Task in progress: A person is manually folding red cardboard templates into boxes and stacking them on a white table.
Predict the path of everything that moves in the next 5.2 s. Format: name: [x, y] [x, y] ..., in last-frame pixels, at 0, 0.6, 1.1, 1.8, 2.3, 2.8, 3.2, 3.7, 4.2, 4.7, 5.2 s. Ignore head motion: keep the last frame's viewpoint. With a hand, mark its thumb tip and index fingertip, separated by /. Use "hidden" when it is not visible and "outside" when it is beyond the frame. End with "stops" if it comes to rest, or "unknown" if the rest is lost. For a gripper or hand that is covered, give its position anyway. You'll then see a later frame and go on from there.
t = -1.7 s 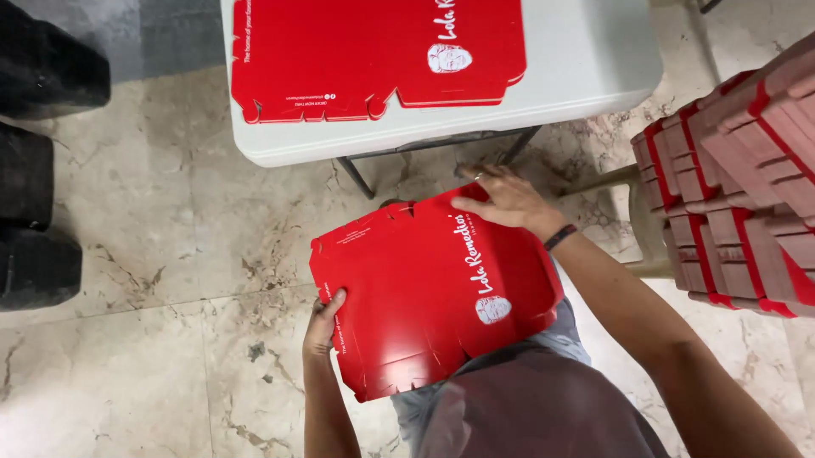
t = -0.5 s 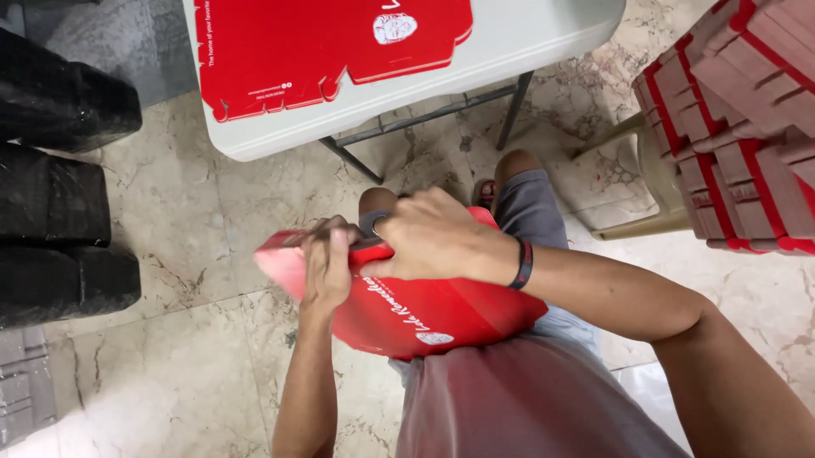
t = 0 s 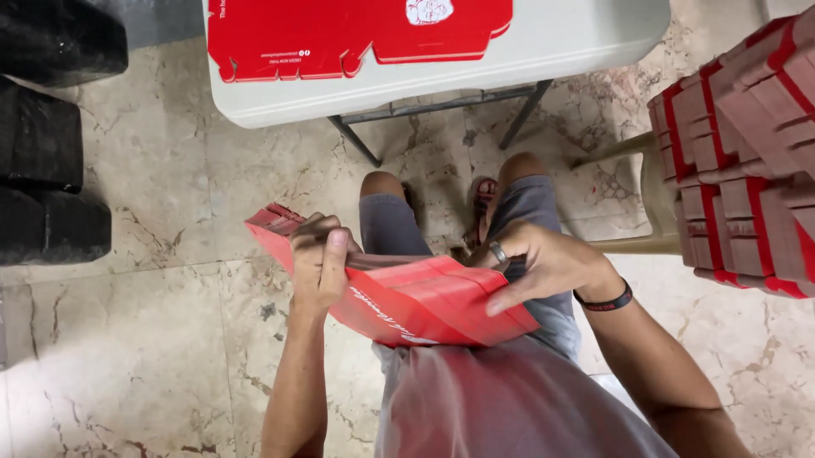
left hand: [338, 231]/[359, 263] [320, 253]/[348, 285] [322, 251]/[345, 278] [326, 253]/[347, 281] [328, 249]/[350, 278] [333, 246]/[351, 275] [335, 247]/[353, 272] [334, 247]/[353, 274] [340, 244]/[356, 274] stops
right hand: [489, 314]/[470, 287] [482, 301]/[456, 285] [480, 323]/[458, 277] [484, 276]/[460, 271] [477, 308]/[459, 270] [478, 271]/[459, 261] [476, 321]/[455, 266] [480, 310]/[459, 267] [480, 283]/[474, 235] [482, 309]/[455, 259] [473, 295]/[459, 250]

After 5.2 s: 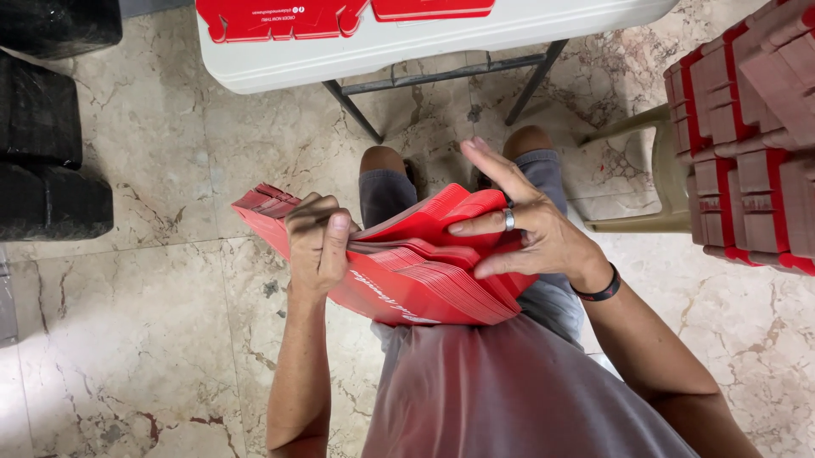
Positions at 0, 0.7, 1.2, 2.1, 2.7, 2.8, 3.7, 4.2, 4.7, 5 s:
thick stack of red cardboard templates: [395, 267] [392, 265] [394, 266] [395, 266] [396, 267] [397, 267] [445, 247] [541, 208] [541, 208] [428, 244]
small bunch of red cardboard templates: hidden hidden hidden hidden hidden hidden [407, 241] [403, 237] outside outside
left hand: [340, 213]/[352, 240] [346, 211]/[354, 238] [348, 208]/[348, 241] [351, 210]/[352, 242] [355, 211]/[357, 240] [356, 212]/[359, 239] [481, 129]/[455, 162] [497, 148]/[472, 155] [154, 271]/[127, 233] [298, 191]/[287, 185]
right hand: [473, 266]/[459, 220] [470, 273]/[454, 228] [474, 236]/[446, 235] [466, 245]/[449, 237] [460, 275]/[449, 234] [462, 274]/[450, 235] [514, 196]/[518, 175] [488, 234]/[483, 217] outside outside

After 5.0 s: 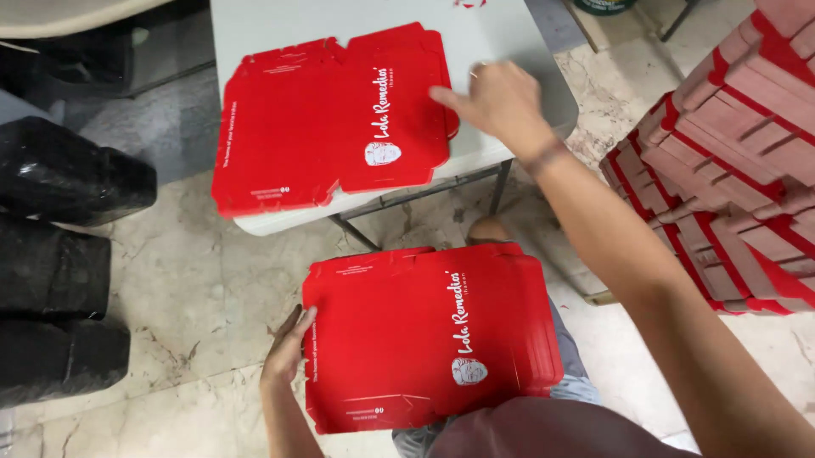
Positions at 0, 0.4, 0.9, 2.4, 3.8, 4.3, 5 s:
thick stack of red cardboard templates: [430, 338] [442, 339] [277, 30] outside hidden outside outside
thin stack of red cardboard templates: [337, 120] [337, 120] [337, 120] [337, 120] [337, 120] [337, 120] [338, 64]
left hand: [310, 307]/[299, 304] [351, 316]/[350, 320] [178, 123]/[160, 111] outside outside outside [300, 121]/[253, 118]
right hand: [437, 104]/[482, 112] [533, 284]/[535, 281] outside unknown

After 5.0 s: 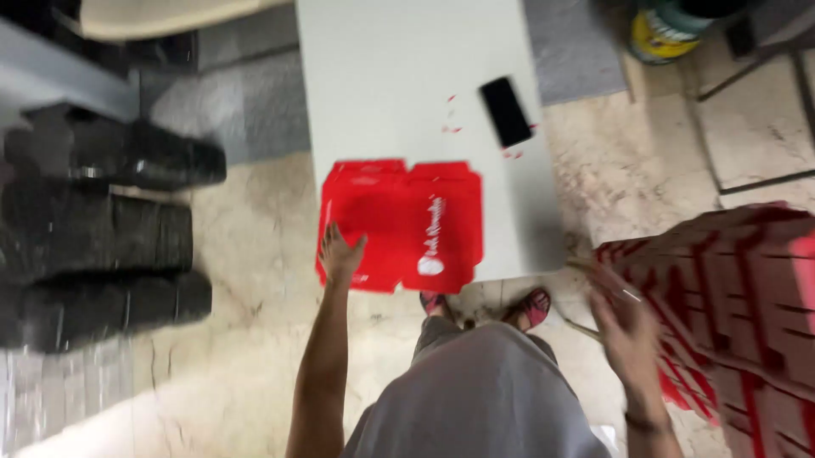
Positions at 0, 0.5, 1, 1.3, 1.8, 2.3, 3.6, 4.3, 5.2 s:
thin stack of red cardboard templates: [400, 225] [381, 220] [305, 218] [270, 204] [405, 201] [429, 220] [416, 192] [430, 258] [450, 360]
left hand: [368, 234]/[334, 220] [339, 237]/[320, 229] [303, 231]/[289, 232] [305, 219]/[290, 216] [330, 230]/[330, 221] [364, 222]/[360, 197] [350, 209]/[328, 179] [398, 274]/[385, 272] [390, 354]/[395, 347]
right hand: [589, 300]/[603, 275] [442, 237]/[468, 225] [370, 221]/[359, 174] [349, 210]/[379, 209] [508, 238]/[516, 247] [534, 236]/[530, 224] [542, 201]/[510, 207] [500, 246]/[525, 274] [457, 307]/[465, 298]

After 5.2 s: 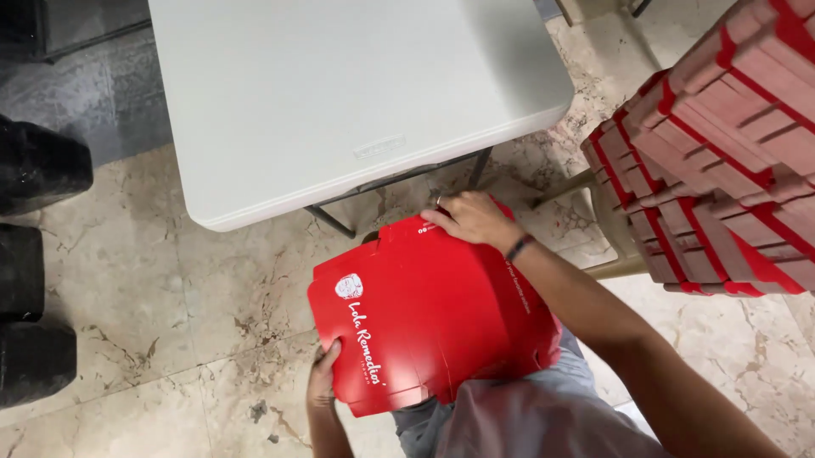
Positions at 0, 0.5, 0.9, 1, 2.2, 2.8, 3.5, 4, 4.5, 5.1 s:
thin stack of red cardboard templates: [433, 305] [418, 308] [443, 339] [444, 341] [433, 343] [425, 350] [419, 351] stops
left hand: [337, 341]/[345, 332] [337, 325]/[296, 316] [346, 276]/[371, 311] [352, 273]/[374, 308] [326, 302]/[353, 335] [322, 307]/[353, 339] [329, 301]/[357, 334] [326, 303]/[356, 335] [332, 300]/[359, 333] [332, 298]/[359, 330]
right hand: [428, 214]/[437, 207] [377, 213]/[412, 216] [378, 331]/[426, 291] [386, 327]/[435, 289] [485, 325]/[463, 313] [477, 365]/[458, 328] [479, 373]/[456, 330] [476, 362]/[454, 326] [475, 328]/[455, 324] [470, 361]/[453, 325]

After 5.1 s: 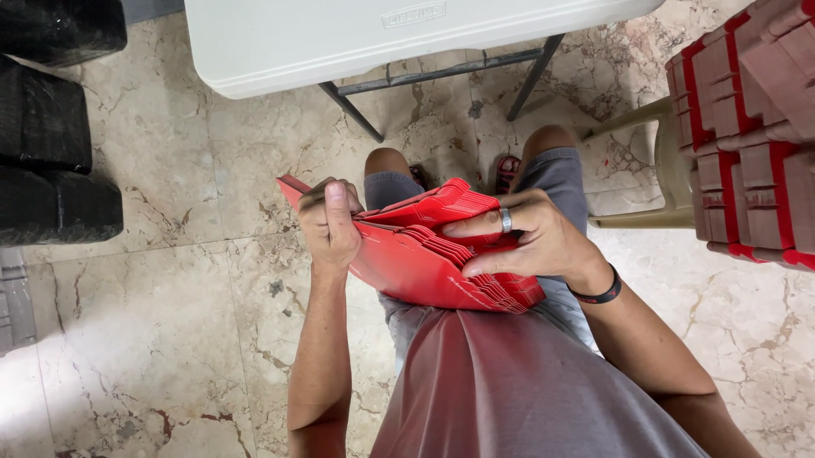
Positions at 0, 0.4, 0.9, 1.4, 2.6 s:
thin stack of red cardboard templates: [414, 251] [414, 252] [418, 229] [414, 235] outside
left hand: [334, 185]/[360, 225] [335, 183]/[359, 224] [396, 124]/[380, 138] [301, 219]/[300, 213] outside
right hand: [466, 274]/[456, 234] [470, 255]/[460, 231] [484, 216]/[489, 196] [505, 194]/[502, 181] outside

